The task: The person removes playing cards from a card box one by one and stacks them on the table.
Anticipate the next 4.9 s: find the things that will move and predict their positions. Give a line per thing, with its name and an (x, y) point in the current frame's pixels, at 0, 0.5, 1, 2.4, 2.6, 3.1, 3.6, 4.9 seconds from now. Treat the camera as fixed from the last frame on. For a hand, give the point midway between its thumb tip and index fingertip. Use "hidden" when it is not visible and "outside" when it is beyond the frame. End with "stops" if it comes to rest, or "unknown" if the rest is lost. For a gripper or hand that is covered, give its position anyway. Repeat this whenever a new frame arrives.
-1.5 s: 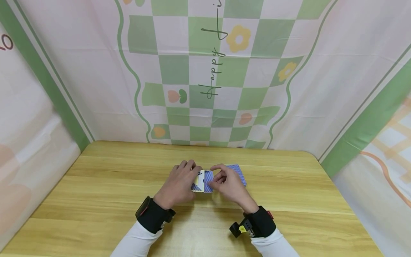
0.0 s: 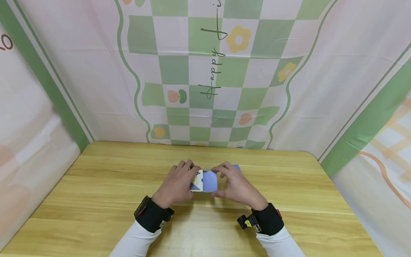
blue-backed playing card: (210, 181) (210, 182) (211, 182) (223, 177) (224, 173) (229, 167) (234, 168) (232, 173)
right hand: (218, 184) (214, 184) (215, 184) (231, 179) (234, 177) (238, 170) (243, 171) (240, 175)

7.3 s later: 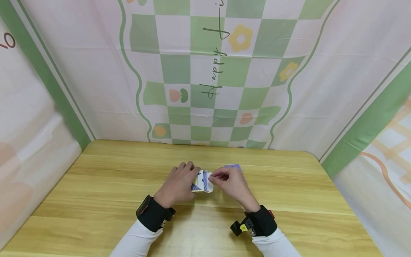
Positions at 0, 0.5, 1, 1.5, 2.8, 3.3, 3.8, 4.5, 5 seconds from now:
blue-backed playing card: (205, 181) (208, 182) (210, 182) (210, 181) (212, 185) (212, 184) (214, 184) (220, 182) (227, 172)
right hand: (217, 180) (216, 185) (218, 183) (222, 183) (215, 187) (218, 188) (219, 188) (228, 185) (234, 177)

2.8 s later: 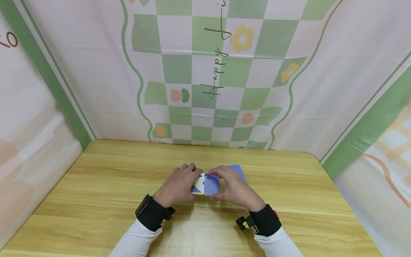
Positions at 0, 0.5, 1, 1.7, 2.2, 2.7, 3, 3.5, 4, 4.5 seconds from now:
blue-backed playing card: (213, 185) (213, 185) (215, 185) (221, 183) (228, 174) (235, 169) (237, 170) (234, 172) stops
right hand: (216, 188) (218, 188) (220, 188) (229, 185) (235, 177) (242, 172) (243, 173) (241, 176) stops

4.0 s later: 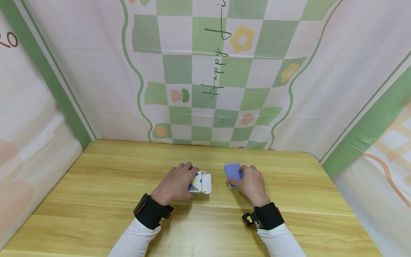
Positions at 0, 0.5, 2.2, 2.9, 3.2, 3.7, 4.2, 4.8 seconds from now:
right hand: (241, 177) (240, 177) (240, 178) (235, 175) (224, 178) (215, 185) (214, 188) (214, 189)

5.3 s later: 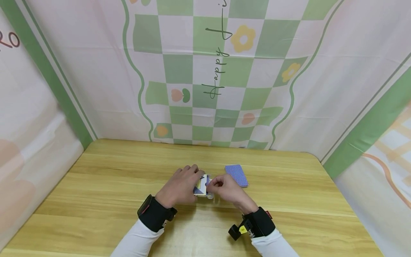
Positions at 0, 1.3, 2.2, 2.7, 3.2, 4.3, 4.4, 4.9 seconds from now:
blue-backed playing card: (209, 183) (210, 185) (209, 185) (211, 186) (212, 185) (217, 185) (217, 185) (220, 184)
right hand: (215, 190) (216, 191) (217, 188) (219, 191) (220, 191) (224, 188) (224, 188) (229, 186)

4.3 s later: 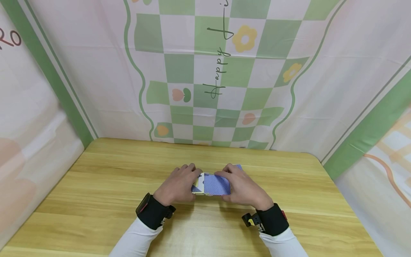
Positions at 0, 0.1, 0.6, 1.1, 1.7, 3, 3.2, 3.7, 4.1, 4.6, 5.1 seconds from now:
blue-backed playing card: (217, 185) (217, 185) (220, 183) (227, 178) (232, 171) stops
right hand: (224, 188) (225, 188) (229, 186) (237, 180) (241, 174) (244, 174) (244, 175) stops

